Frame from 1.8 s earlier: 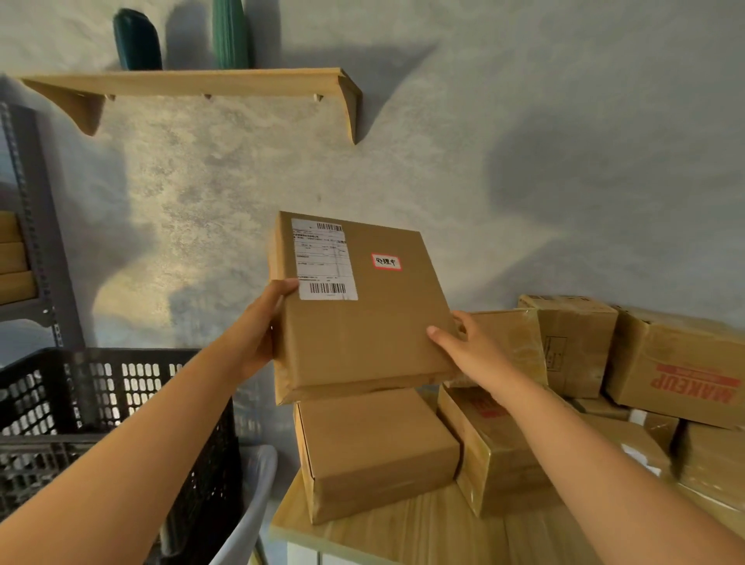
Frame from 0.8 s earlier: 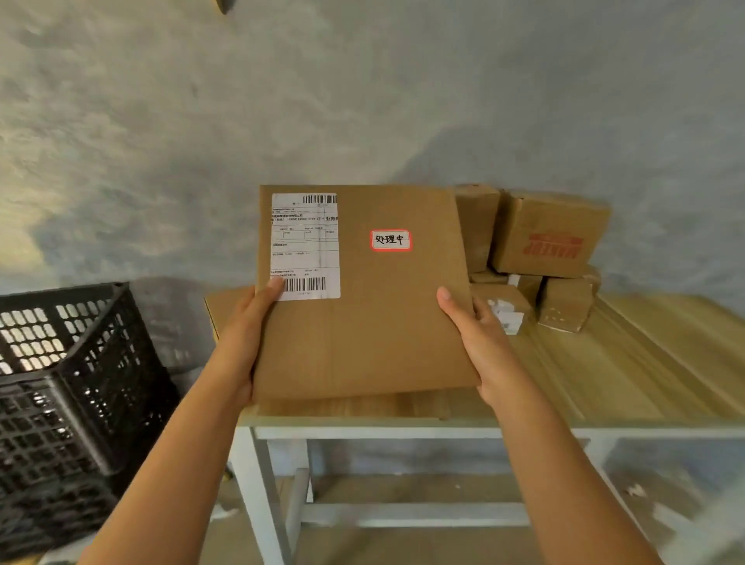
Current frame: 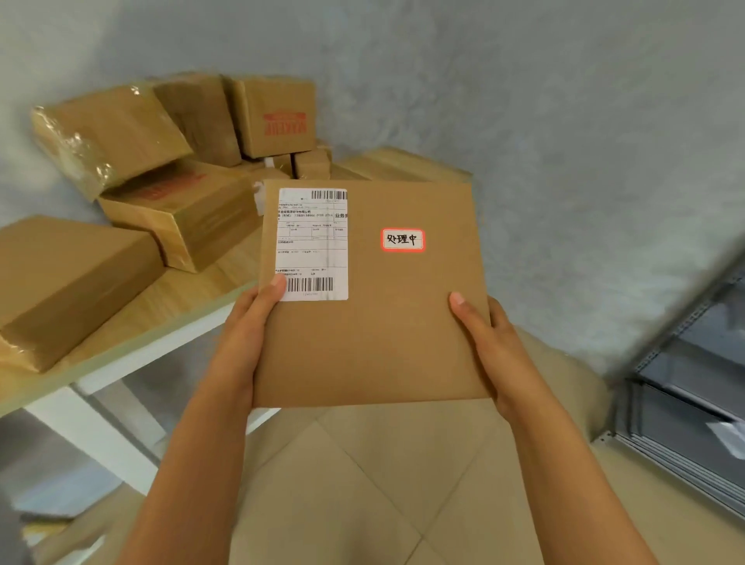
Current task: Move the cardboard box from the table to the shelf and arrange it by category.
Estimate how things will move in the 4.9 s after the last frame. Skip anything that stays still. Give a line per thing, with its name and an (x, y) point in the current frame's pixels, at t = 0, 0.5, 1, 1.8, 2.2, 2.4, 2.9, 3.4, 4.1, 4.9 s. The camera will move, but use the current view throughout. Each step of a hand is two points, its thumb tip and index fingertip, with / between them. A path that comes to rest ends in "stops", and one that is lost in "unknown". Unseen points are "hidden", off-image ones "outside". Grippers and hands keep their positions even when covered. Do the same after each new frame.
flat cardboard box with 处理中 sticker: (372, 292) outside outside outside outside outside hidden outside outside outside
left hand: (283, 276)/(294, 281) (638, 321)/(580, 313) outside outside outside outside outside outside outside outside
right hand: (455, 293)/(457, 289) outside outside outside unknown

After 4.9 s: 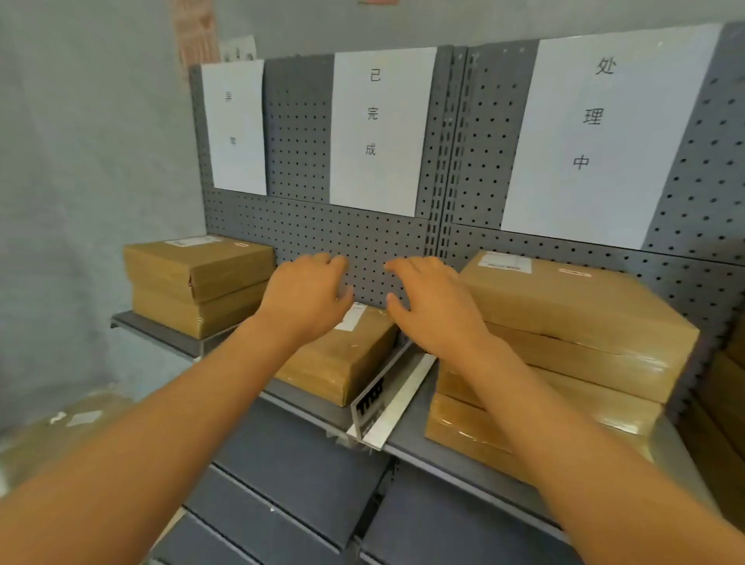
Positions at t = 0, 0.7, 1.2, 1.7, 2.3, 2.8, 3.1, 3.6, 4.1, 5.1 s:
left hand: (353, 282)/(344, 264) outside outside outside unknown
right hand: (389, 289)/(386, 260) outside outside outside outside outside outside outside outside outside

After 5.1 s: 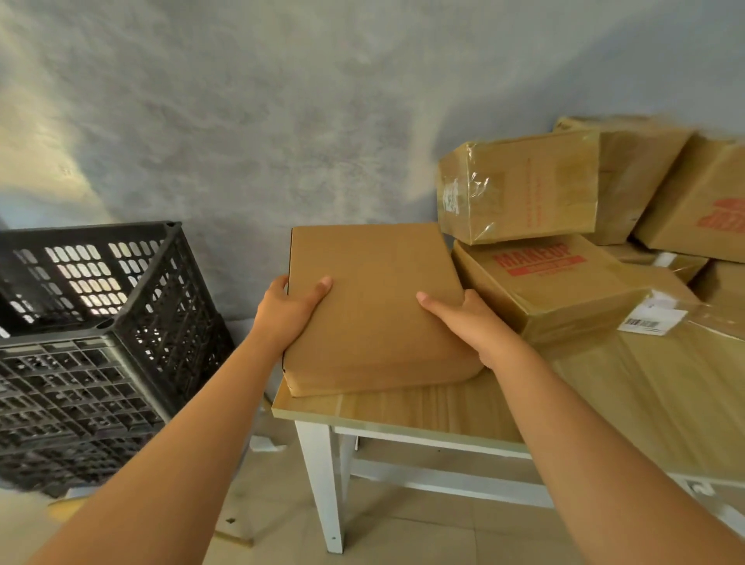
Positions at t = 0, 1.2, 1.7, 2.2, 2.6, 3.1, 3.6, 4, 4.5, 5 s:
flat cardboard box with 已完成 sticker: (375, 308) (302, 209) (313, 272) (340, 271) (346, 274) (385, 291) hidden hidden hidden hidden
left hand: (330, 275)/(300, 275) (350, 212)/(311, 223) (268, 253)/(269, 246) (259, 256)/(285, 243) (290, 247)/(301, 246) (322, 245)/(336, 244) outside unknown
right hand: (418, 289)/(448, 293) (295, 265)/(345, 197) (361, 294)/(391, 268) (390, 266)/(411, 269) (398, 278)/(419, 270) (470, 302)/(500, 295) unknown

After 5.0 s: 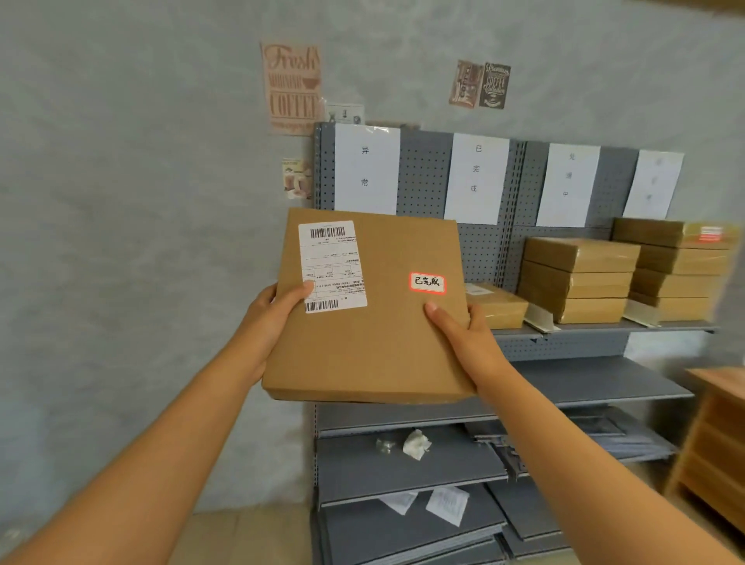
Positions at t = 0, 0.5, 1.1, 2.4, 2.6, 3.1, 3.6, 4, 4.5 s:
flat cardboard box with 已完成 sticker: (370, 305) (501, 271) (490, 243) (487, 276) (488, 277) (506, 270) hidden hidden hidden
left hand: (311, 281)/(305, 281) (453, 257)/(439, 257) (458, 235)/(442, 240) (456, 267)/(456, 275) (453, 266)/(441, 274) (436, 263)/(426, 255) (300, 303)/(285, 285) (43, 419)/(4, 396) outside
right hand: (429, 303)/(449, 299) (534, 269)/(538, 270) (516, 245)/(516, 246) (498, 269)/(500, 281) (498, 268)/(503, 276) (459, 262)/(450, 252) (336, 298)/(320, 277) (155, 364)/(119, 344) outside

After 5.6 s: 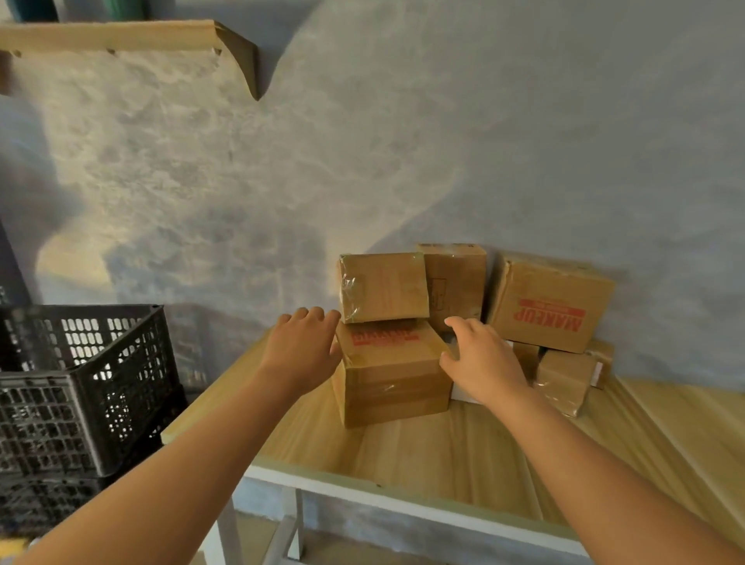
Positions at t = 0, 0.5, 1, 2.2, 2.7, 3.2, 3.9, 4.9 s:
taped MAKEUP cardboard box with 异常件 sticker: (383, 287) (382, 288) (381, 294) (356, 245) (356, 255) (342, 267) (379, 263) hidden
left hand: (342, 334)/(338, 312) (336, 277)/(322, 270) (347, 263)/(342, 275) (319, 267)/(318, 248) (327, 260)/(339, 264) (299, 242)/(307, 249) (337, 246)/(363, 261) unknown
right hand: (441, 347)/(445, 314) (402, 264)/(428, 250) (406, 265)/(424, 278) (366, 250)/(397, 260) (385, 250)/(388, 258) (349, 272)/(383, 275) (384, 284)/(425, 266) unknown

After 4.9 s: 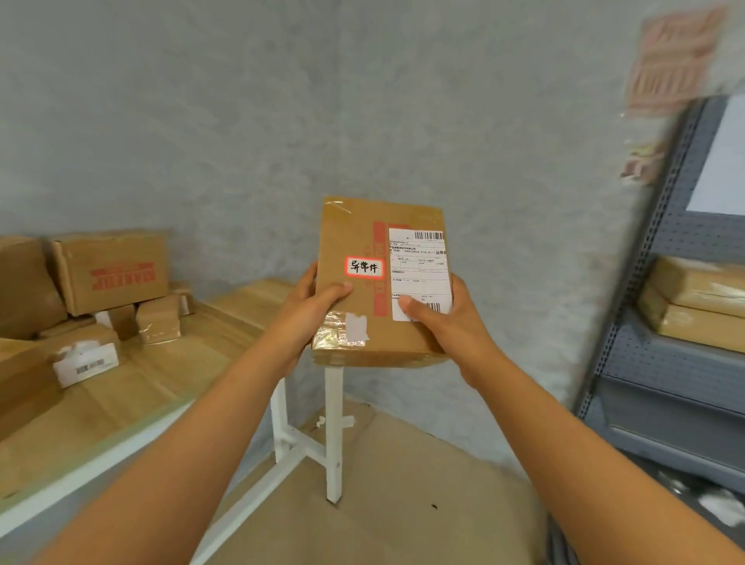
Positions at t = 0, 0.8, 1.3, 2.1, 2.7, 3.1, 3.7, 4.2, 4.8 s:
taped MAKEUP cardboard box with 异常件 sticker: (383, 281) (668, 249) outside outside outside outside outside hidden hidden
left hand: (352, 284)/(340, 264) (642, 248)/(631, 231) outside/(720, 213) outside/(722, 219) (728, 220)/(705, 227) (724, 202)/(716, 205) (604, 258)/(589, 244) (468, 269)/(451, 253) (196, 324)/(170, 307)
right hand: (400, 295)/(430, 268) (685, 263)/(716, 248) outside outside outside outside (633, 259)/(620, 240) (507, 269)/(490, 247) (267, 302)/(244, 285)

